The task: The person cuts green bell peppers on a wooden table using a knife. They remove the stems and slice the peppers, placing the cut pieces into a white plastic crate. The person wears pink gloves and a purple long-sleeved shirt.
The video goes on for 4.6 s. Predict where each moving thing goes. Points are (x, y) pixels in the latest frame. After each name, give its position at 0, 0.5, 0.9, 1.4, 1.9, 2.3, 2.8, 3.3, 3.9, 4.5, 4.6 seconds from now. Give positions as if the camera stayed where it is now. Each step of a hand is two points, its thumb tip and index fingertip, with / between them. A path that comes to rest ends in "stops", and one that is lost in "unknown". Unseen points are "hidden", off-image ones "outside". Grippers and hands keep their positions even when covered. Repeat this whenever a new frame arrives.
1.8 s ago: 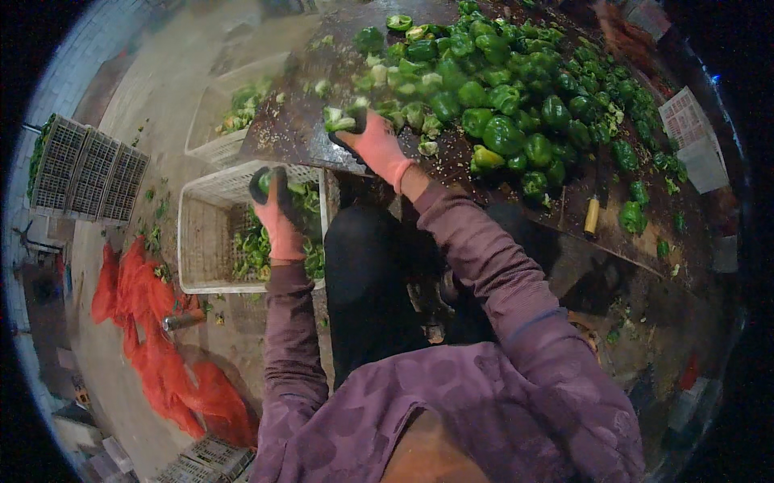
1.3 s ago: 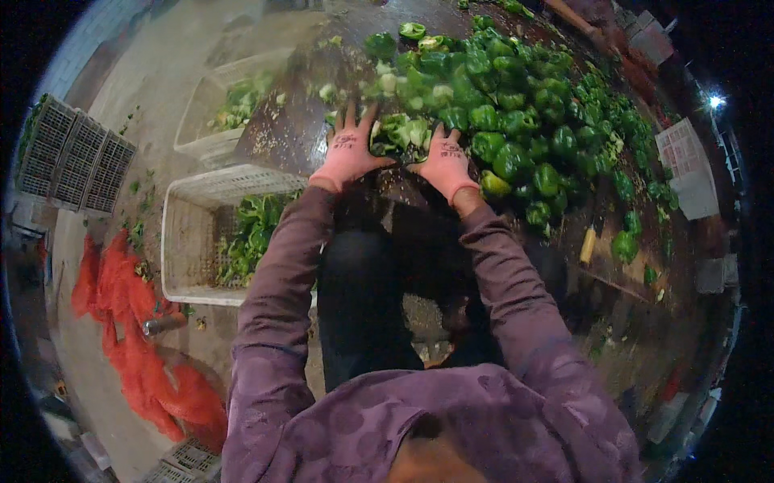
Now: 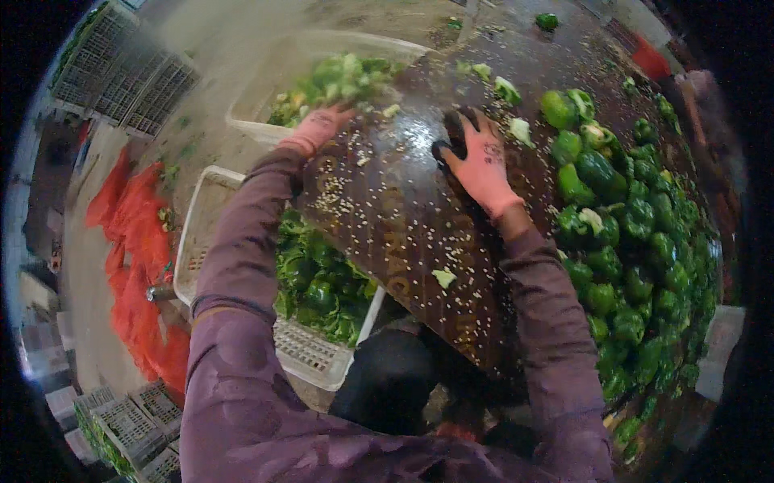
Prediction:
wooden-handled knife: (618, 411) (618, 411) (618, 411) (618, 411) (618, 411) (628, 402) (636, 375) (608, 400) (544, 332) (606, 393) (597, 397)
bunch of pepper cores and stems: (347, 82) (356, 77) (325, 92) stops
green bell pepper: hidden hidden hidden (588, 112) (511, 132) (523, 335) (517, 301) (510, 312) (516, 324) (516, 278) (516, 278)
left hand: (339, 128)/(353, 109) (344, 119)/(356, 90) (309, 103)/(306, 82) (577, 122)/(573, 94) (518, 158)/(501, 105) (520, 340)/(532, 294) (511, 312)/(513, 258) (464, 330)/(451, 303) (508, 337)/(487, 304) (552, 363)/(571, 343) (553, 367)/(572, 350)
right hand: (447, 147)/(460, 112) (452, 157)/(464, 115) (443, 155)/(461, 118) (486, 257)/(502, 207) (592, 389)/(618, 375) (613, 402)/(631, 402) (615, 386)/(627, 384) (574, 436)/(603, 419) (522, 353)/(539, 335) (577, 427)/(597, 414) (565, 433)/(585, 419)

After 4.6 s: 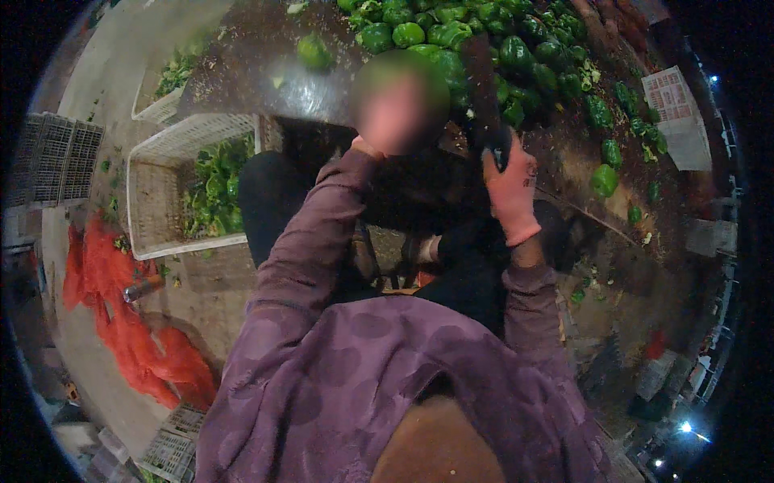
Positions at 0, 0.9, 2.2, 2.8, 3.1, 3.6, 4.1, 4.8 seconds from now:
wooden-handled knife: (484, 99) (397, 110) (407, 91) (482, 93) (491, 93) (508, 92) (486, 112) (420, 88)
green bell pepper: hidden hidden (448, 78) (448, 78) (453, 68) (462, 52) (437, 91) (373, 64)
left hand: (432, 113)/(422, 78) (358, 106)/(333, 84) (321, 77)/(292, 66) (452, 81)/(428, 47) (439, 69)/(430, 39) (446, 50)/(444, 31) (427, 110)/(420, 88) (391, 94)/(377, 64)
right hand: (488, 152)/(499, 131) (403, 141)/(413, 113) (434, 134)/(437, 103) (510, 121)/(507, 99) (526, 120)/(521, 104) (516, 135)/(528, 119) (487, 142)/(503, 122) (431, 122)/(443, 116)

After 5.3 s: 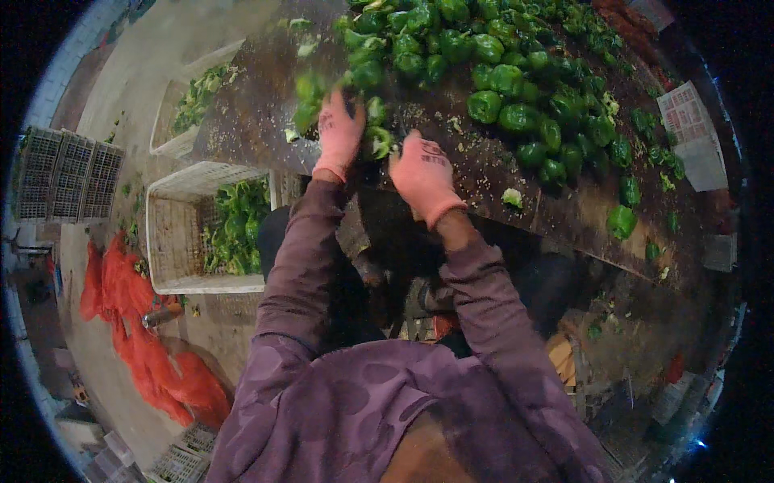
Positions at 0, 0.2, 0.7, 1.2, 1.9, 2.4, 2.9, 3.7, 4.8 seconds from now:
wooden-handled knife: (397, 121) (396, 106) (492, 140) (492, 131) (474, 122) (450, 134) (458, 157) (471, 112) (533, 154)
green bell pepper: hidden (435, 68) (439, 113) (466, 158) (466, 158) (466, 158) (416, 166) hidden hidden
green bell pepper: hidden hidden hidden hidden hidden hidden (482, 108) (415, 138) hidden
left hand: (360, 105)/(343, 87) (369, 77)/(345, 57) (431, 132)/(409, 86) (409, 162)/(383, 123) (417, 97)/(412, 62) (407, 105)/(404, 71) (418, 173)/(406, 136) (401, 160)/(369, 124) (480, 127)/(454, 106)
right hand: (396, 154)/(412, 149) (405, 139)/(418, 131) (493, 188)/(503, 167) (486, 188)/(500, 159) (481, 169)/(494, 150) (469, 166)/(479, 152) (459, 192)/(472, 188) (486, 172)/(496, 138) (531, 196)/(536, 181)

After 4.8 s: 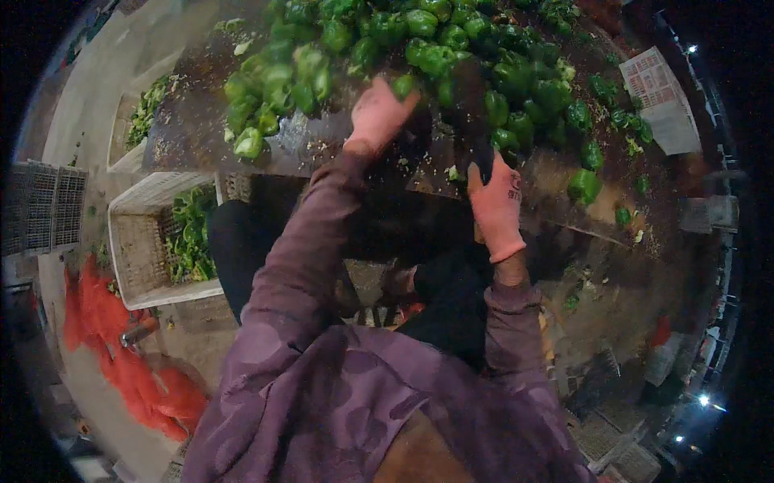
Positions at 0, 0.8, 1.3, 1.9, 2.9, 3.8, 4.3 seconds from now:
wooden-handled knife: (472, 121) (414, 115) (433, 97) (459, 93) (465, 92) (467, 89) (390, 112)
green bell pepper: (405, 86) (389, 96) hidden hidden hidden hidden hidden
green bell pepper: hidden hidden hidden hidden hidden (411, 115) (371, 96)
left hand: (418, 102)/(390, 84) (392, 112)/(363, 97) (379, 98)/(369, 62) (373, 140)/(351, 97) (412, 101)/(415, 68) (394, 116)/(378, 113) (380, 112)/(348, 86)
right hand: (474, 165)/(478, 149) (419, 144)/(429, 140) (434, 141)/(444, 121) (466, 145)/(485, 127) (456, 140)/(469, 125) (459, 152)/(473, 138) (396, 143)/(404, 139)

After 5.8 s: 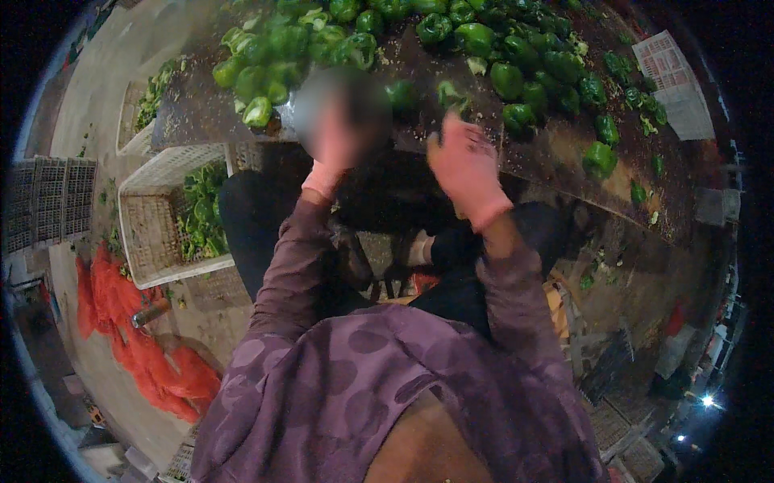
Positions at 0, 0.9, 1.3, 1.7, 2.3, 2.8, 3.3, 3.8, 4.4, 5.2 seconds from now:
wooden-handled knife: (429, 103) (577, 132) (497, 155) (397, 43) (472, 64) (422, 77) (503, 84) (521, 79) (467, 89) (508, 101)
dark green bell pepper: (519, 118) (532, 96) (405, 138) (354, 81) (425, 97) (393, 70) hidden hidden hidden hidden
green bell pepper: hidden hidden hidden hidden hidden (432, 29) (428, 8) (468, 100) hidden hidden
left hand: (378, 121)/(356, 86) (524, 134)/(526, 100) (412, 150)/(388, 111) (369, 96)/(335, 71) (410, 115)/(386, 80) (399, 90)/(376, 56) (451, 51)/(432, 20) (455, 119)/(440, 71) (422, 61)/(423, 32) (462, 103)/(454, 60)
right hand: (432, 139)/(442, 127) (560, 167)/(569, 159) (485, 183)/(495, 176) (397, 81)/(413, 63) (491, 138)/(504, 113) (438, 123)/(450, 108) (508, 127)/(518, 114) (518, 133)/(533, 114) (462, 103)/(473, 94) (508, 152)/(512, 138)

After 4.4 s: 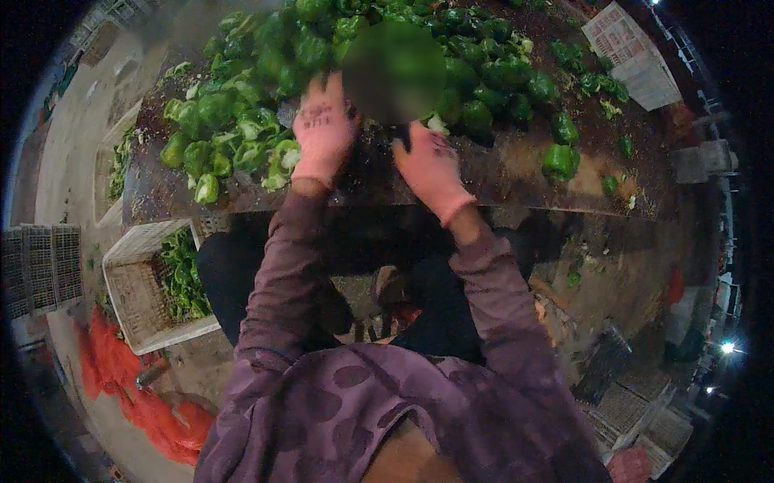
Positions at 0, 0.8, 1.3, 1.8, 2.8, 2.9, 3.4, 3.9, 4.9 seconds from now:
wooden-handled knife: (402, 127) (447, 130) (418, 163) (391, 125) (326, 107) (326, 101) (405, 114) (403, 108) (398, 132)
green bell pepper: hidden hidden hidden hidden (351, 55) (351, 55) (371, 134) stops
left hand: (354, 105)/(350, 74) (401, 142)/(385, 99) (383, 159)/(373, 134) (355, 123)/(336, 91) (299, 113)/(249, 95) (302, 109)/(252, 88) (370, 154)/(336, 108) (359, 156)/(329, 125) (361, 173)/(337, 142)
right hand: (398, 144)/(409, 130) (453, 185)/(457, 169) (418, 181)/(429, 166) (396, 148)/(407, 142) (329, 133)/(345, 127) (337, 127)/(352, 120) (432, 170)/(438, 145) (434, 176)/(442, 139) (414, 165)/(424, 157)

